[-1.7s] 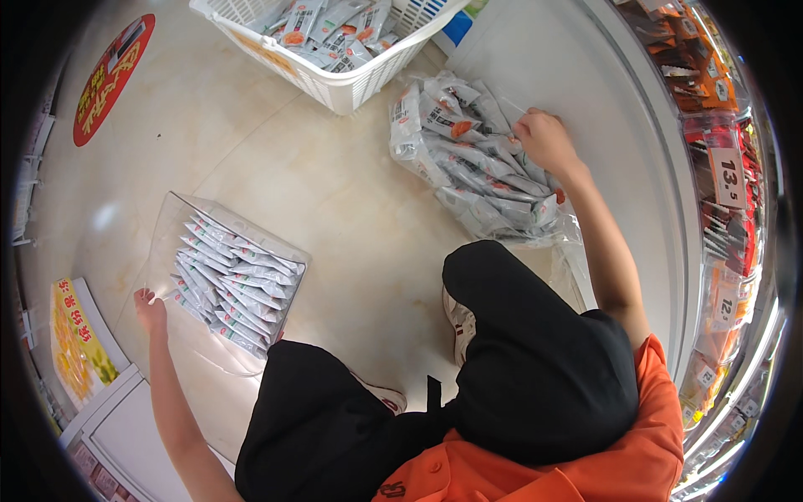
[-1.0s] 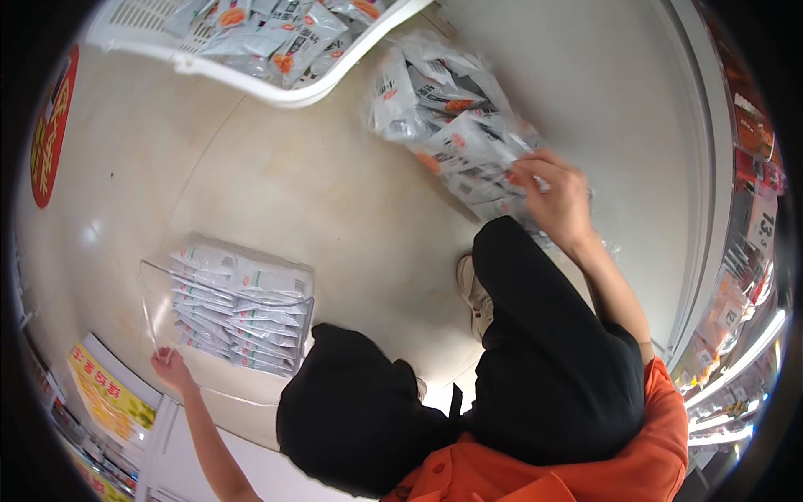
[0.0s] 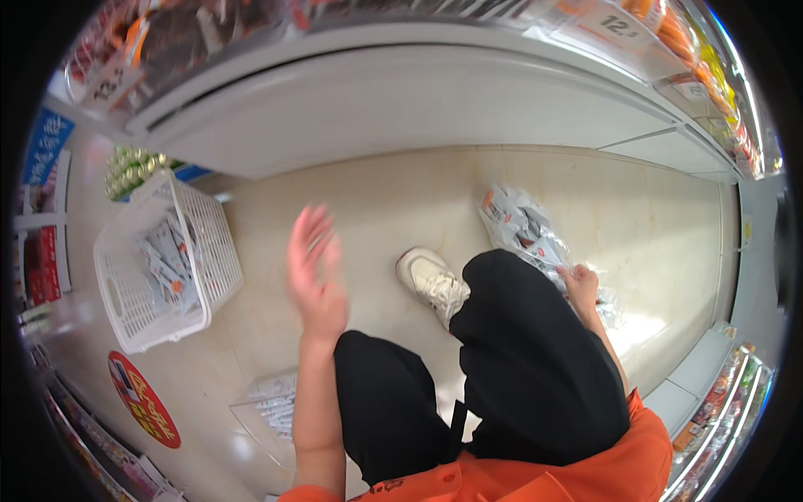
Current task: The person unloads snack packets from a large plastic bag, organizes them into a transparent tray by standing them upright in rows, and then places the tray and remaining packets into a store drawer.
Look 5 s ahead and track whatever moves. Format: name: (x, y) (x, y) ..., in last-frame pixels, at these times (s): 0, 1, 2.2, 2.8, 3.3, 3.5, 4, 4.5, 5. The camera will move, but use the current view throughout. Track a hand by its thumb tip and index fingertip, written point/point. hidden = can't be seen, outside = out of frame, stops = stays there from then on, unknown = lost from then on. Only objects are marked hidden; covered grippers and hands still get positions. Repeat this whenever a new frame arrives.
large clear plastic bag of snack packets: (533, 241) (612, 303) (418, 132) (406, 116) (406, 116) (406, 116) (439, 91) (441, 96) (445, 95)
white store drawer: (408, 107) (436, 175) (427, 248) (403, 220) (439, 178) (448, 177) (459, 175) (450, 178) (450, 178)
left hand: (324, 250)/(303, 224) (457, 164)/(463, 172) (496, 266)/(494, 264) (516, 238)/(510, 234) (494, 183)/(500, 189) (485, 176)/(489, 184) (472, 169)/(475, 170) (473, 171)/(471, 164) (473, 170)/(473, 164)
right hand: (558, 267)/(571, 278) (621, 321)/(625, 320) (442, 183)/(431, 161) (567, 199)/(562, 173) (566, 186)/(567, 162) (593, 148)/(596, 149) (666, 135)/(662, 126) (515, 145)/(525, 144) (600, 128)/(611, 84)

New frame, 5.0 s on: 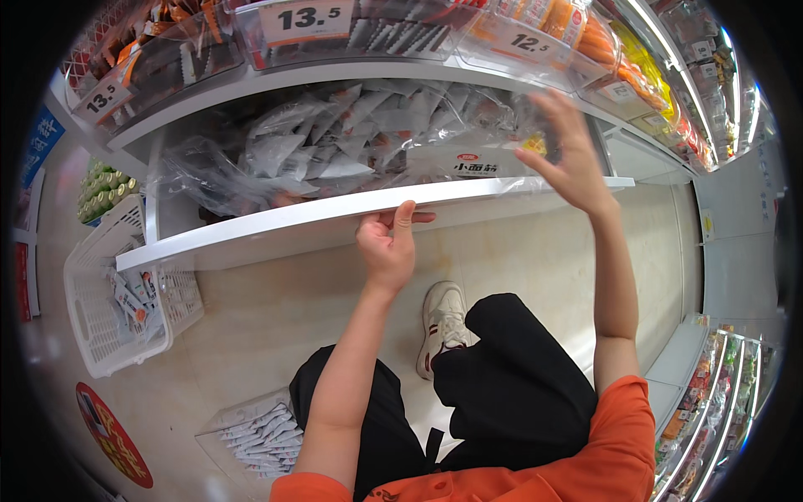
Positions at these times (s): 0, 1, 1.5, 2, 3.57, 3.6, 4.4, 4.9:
white store drawer: (391, 211) (380, 194) (265, 155) outside stops
white snack packet: hidden hidden hidden hidden (198, 320) (197, 322) (201, 496) (198, 473)
left hand: (408, 200)/(410, 195) (404, 176)/(412, 192) (364, 159)/(355, 156) (257, 482)/(243, 493) (323, 492)/(342, 499) (316, 493)/(335, 500) outside/(203, 476) (195, 480)/(200, 465)
right hand: (527, 152)/(536, 110) (502, 148)/(508, 140) (491, 94)/(483, 89) (254, 194)/(221, 198) (189, 315)/(193, 298) (188, 315)/(192, 300) (182, 489)/(179, 481) (160, 483)/(139, 469)

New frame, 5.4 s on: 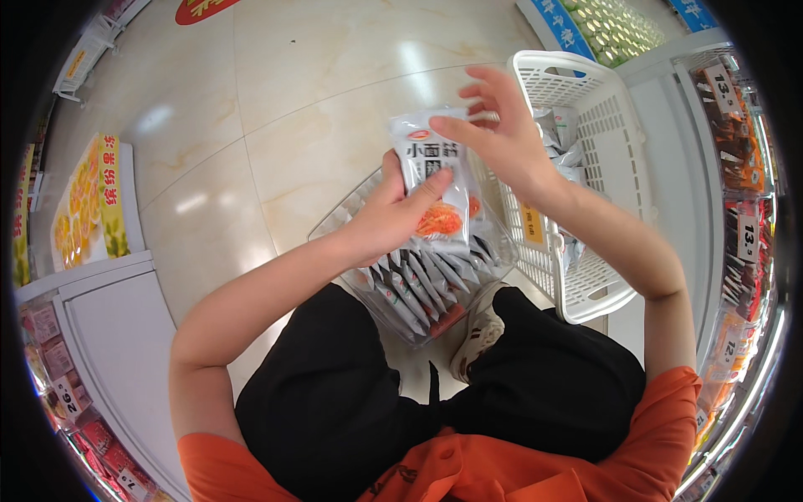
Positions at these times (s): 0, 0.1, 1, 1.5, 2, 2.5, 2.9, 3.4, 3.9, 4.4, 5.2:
white snack packet: (429, 163) (406, 161) (425, 175) (435, 192) stops
white snack packet: (435, 182) (424, 183) (418, 184) (430, 195) stops
left hand: (446, 171)/(428, 158) (414, 168)/(422, 171) (433, 210)/(433, 207) (409, 235)/(403, 242) (395, 149)/(387, 162) (474, 174)/(465, 173) (663, 417)/(666, 373) (664, 460)/(644, 433) (628, 496)/(646, 460) outside (411, 265)/(423, 250)
right hand: (433, 136)/(459, 91) (429, 198)/(447, 158) (440, 217)/(431, 174) outside outside/(257, 470) outside (469, 357)/(456, 346) (472, 244)/(461, 243) (490, 214)/(486, 217) (505, 205)/(501, 206) (549, 191)/(549, 160)

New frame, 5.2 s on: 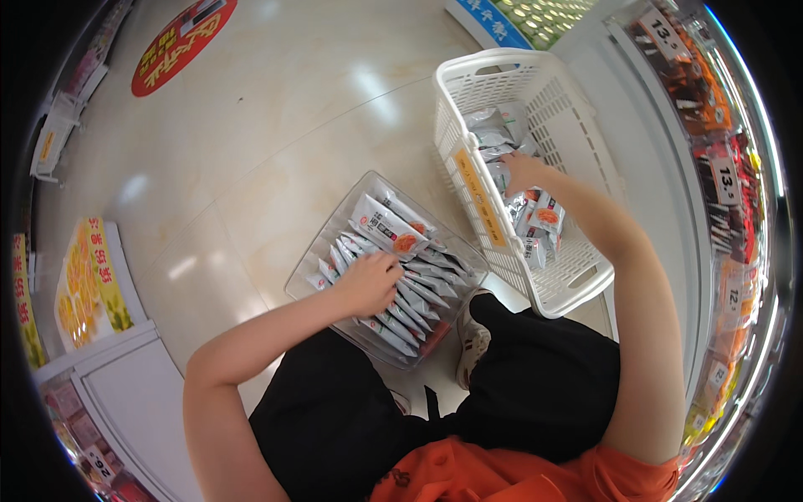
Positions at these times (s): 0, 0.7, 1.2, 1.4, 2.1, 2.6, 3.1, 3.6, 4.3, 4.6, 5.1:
transparent tray of snack packets: (386, 270) (386, 270) (386, 270) (386, 270) (386, 270) (386, 270) (386, 270) (386, 270) (363, 247) (365, 245) (370, 247)
white snack packet: hidden hidden (511, 143) (484, 123) (375, 177) (376, 200) (363, 260) (373, 243) (359, 210) stops
white snack packet: hidden hidden (546, 131) (533, 103) (450, 169) (417, 196) (371, 254) (385, 234) (372, 200) stops
left hand: (389, 294)/(397, 277) (387, 258)/(399, 242) (385, 251)/(385, 238) (418, 209)/(410, 175) (385, 183)/(402, 148) (374, 178)/(352, 153) (337, 223)/(383, 223) (369, 212)/(383, 220) (350, 181)/(355, 187) (350, 179)/(352, 185) (353, 189)/(358, 194)
right hand: (512, 191)/(507, 162) (482, 195)/(502, 186) (527, 143)/(525, 139) (513, 122)/(509, 113) (436, 206)/(415, 167) (411, 240)/(399, 211) (386, 305)/(390, 253) (412, 223)/(412, 196) (406, 225)/(411, 216) (405, 222)/(409, 214) (506, 199)/(497, 174)

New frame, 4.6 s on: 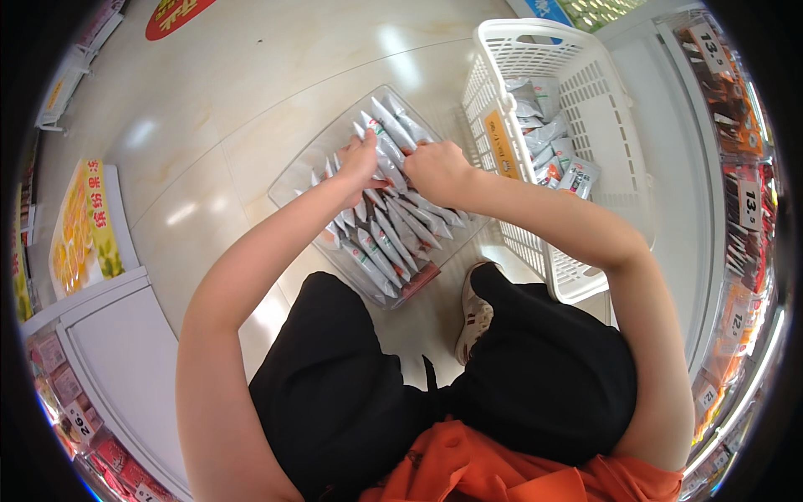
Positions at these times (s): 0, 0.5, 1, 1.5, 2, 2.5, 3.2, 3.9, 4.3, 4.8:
white snack packet: hidden hidden hidden (598, 60) (420, 141) (264, 145) (298, 158) (271, 144) (301, 170) (335, 183)
white snack packet: hidden hidden hidden (627, 44) (444, 64) (369, 170) (370, 160) stops
white snack packet: hidden hidden hidden (564, 103) (436, 229) (313, 204) (352, 191) (400, 126) (372, 191) (347, 175)
left hand: (368, 128)/(369, 137) (370, 138)/(375, 145) (364, 158)/(362, 152) (355, 137)/(355, 128) (439, 177)/(433, 163) (286, 153)/(298, 160) (312, 151)/(334, 153) (289, 181)/(299, 157) (311, 199)/(312, 181) (354, 179)/(363, 188)
right hand: (421, 180)/(427, 172) (528, 174)/(521, 147) (541, 187)/(531, 168) (617, 57)/(608, 59) (453, 106)/(444, 118) (401, 184)/(412, 191) (369, 200)/(400, 200) (427, 104)/(386, 92) (383, 188)/(353, 165) (361, 187)/(340, 155)

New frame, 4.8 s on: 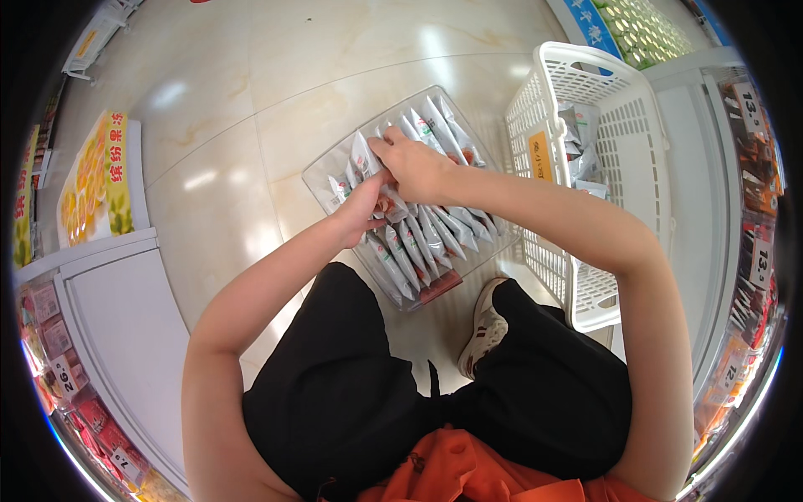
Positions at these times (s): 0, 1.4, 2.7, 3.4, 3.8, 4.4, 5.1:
white snack packet: hidden hidden hidden (576, 105) (407, 197) (464, 116) (403, 173)
white snack packet: hidden hidden hidden (540, 58) (375, 168) (380, 159) (404, 136)
white snack packet: hidden hidden hidden hidden (405, 223) (369, 216) (369, 216)
left hand: (391, 175)/(398, 185) (407, 227)/(356, 154) (375, 197)/(371, 182) (370, 183)/(375, 173) (357, 203)/(376, 175) (352, 165)/(360, 156) (387, 163)/(404, 121)
right hand: (397, 184)/(380, 148) (582, 187)/(580, 171) (547, 179)/(555, 156) (579, 134)/(567, 113) (410, 225)/(408, 201) (466, 140)/(462, 120) (461, 195)/(396, 146)

